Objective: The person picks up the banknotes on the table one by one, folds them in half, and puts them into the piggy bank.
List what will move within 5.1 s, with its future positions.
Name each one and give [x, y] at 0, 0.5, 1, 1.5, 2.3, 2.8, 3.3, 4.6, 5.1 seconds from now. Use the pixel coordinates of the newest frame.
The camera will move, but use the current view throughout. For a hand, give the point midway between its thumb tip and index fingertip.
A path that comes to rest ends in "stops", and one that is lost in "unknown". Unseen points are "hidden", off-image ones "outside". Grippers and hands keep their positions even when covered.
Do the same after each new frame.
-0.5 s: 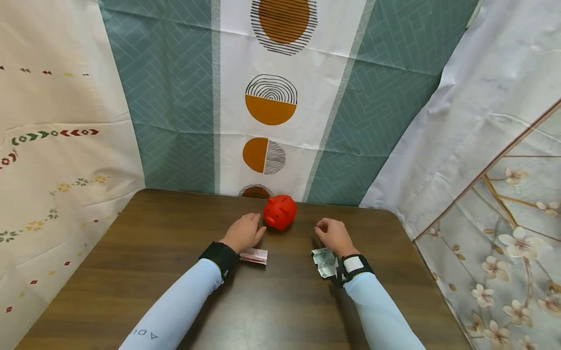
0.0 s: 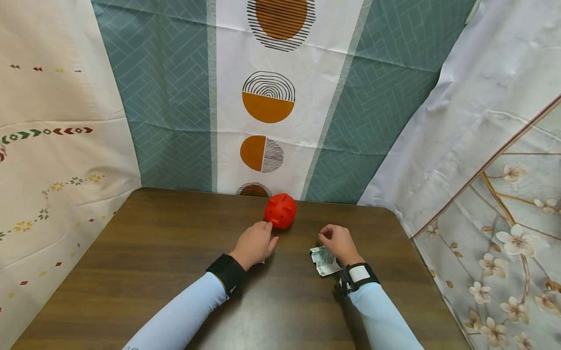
green 50 banknote: [325, 261] [325, 261] [325, 261] [324, 259] [308, 251] [289, 257] [278, 239] [278, 236] [283, 234]
left hand: [271, 234] [295, 253] [311, 256] [314, 254] [292, 242] [281, 247] [258, 238] [248, 233] [253, 233]
right hand: [318, 237] [327, 246] [333, 249] [327, 249] [304, 237] [285, 243] [288, 241] [303, 235] [310, 234]

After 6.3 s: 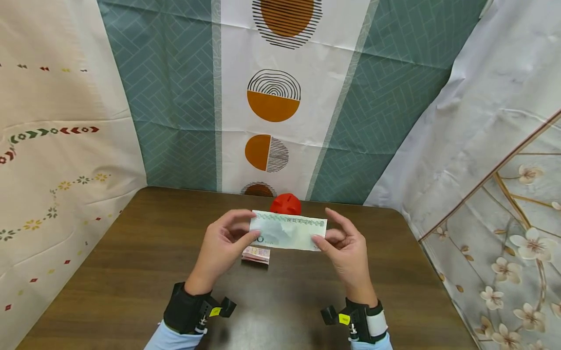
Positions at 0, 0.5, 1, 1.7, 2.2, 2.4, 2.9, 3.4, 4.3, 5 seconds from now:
green 50 banknote: [288, 231] [288, 232] [289, 232] [287, 233] [288, 232] [289, 232] [287, 233] [288, 238] [283, 261] [294, 237]
left hand: [254, 224] [255, 230] [255, 231] [252, 227] [256, 228] [255, 224] [255, 227] [262, 230] [271, 236] [275, 235]
right hand: [317, 228] [316, 234] [316, 233] [321, 231] [317, 227] [315, 235] [314, 237] [306, 242] [291, 257] [303, 238]

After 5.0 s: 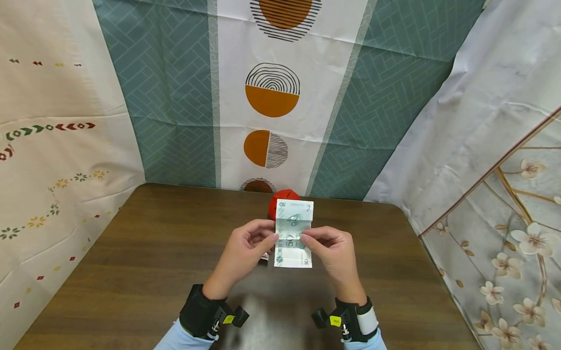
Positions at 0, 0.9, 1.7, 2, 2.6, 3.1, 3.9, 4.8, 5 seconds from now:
green 50 banknote: [294, 234] [292, 244] [289, 249] [288, 250] [289, 257] stops
left hand: [274, 232] [272, 232] [270, 235] [275, 236] [282, 244] [285, 245] [282, 244] [278, 243] [278, 242]
right hand: [302, 234] [300, 231] [303, 234] [298, 236] [291, 243] [289, 245] [291, 245] [295, 245] [297, 244]

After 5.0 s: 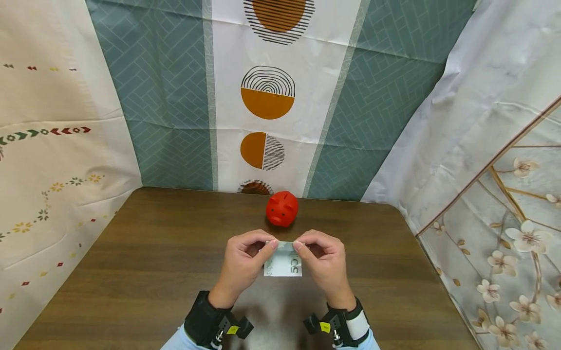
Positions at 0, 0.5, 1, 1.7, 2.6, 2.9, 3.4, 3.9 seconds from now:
green 50 banknote: [283, 260] [283, 258] [283, 258] [282, 262] [283, 242] [282, 239] [283, 254] [282, 258]
right hand: [293, 245] [295, 244] [291, 245] [286, 248] [282, 237] [283, 239] [284, 245] [281, 248]

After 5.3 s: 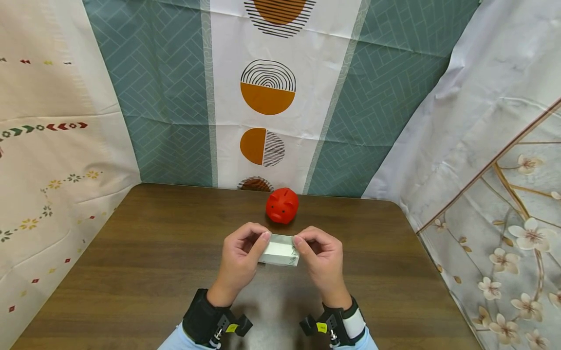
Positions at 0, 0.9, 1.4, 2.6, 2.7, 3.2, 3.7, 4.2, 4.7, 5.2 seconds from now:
green 50 banknote: [280, 250] [283, 252] [283, 255] [282, 259] [283, 259] [284, 235] [284, 250] [282, 256] stops
left hand: [267, 237] [271, 240] [274, 243] [278, 247] [278, 247] [280, 240] [273, 237] [279, 245] [276, 243] [271, 240]
right hand: [292, 240] [292, 240] [290, 242] [282, 247] [282, 247] [280, 235] [289, 236] [282, 242] [284, 242] [288, 241]

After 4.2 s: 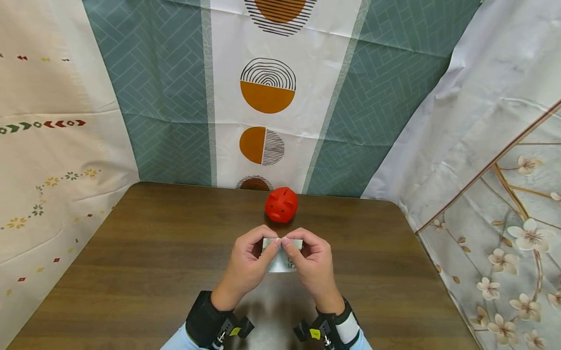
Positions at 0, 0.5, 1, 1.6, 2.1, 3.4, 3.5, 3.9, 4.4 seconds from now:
green 50 banknote: [281, 256] [282, 256] [281, 254] [281, 251] [281, 253] [275, 245] [272, 239] [283, 230] [282, 250]
left hand: [278, 244] [275, 242] [270, 239] [268, 237] [273, 239] [270, 237] [266, 235] [279, 242] [273, 240]
right hand: [281, 241] [283, 241] [287, 240] [292, 237] [288, 239] [286, 237] [284, 238] [284, 233] [282, 239]

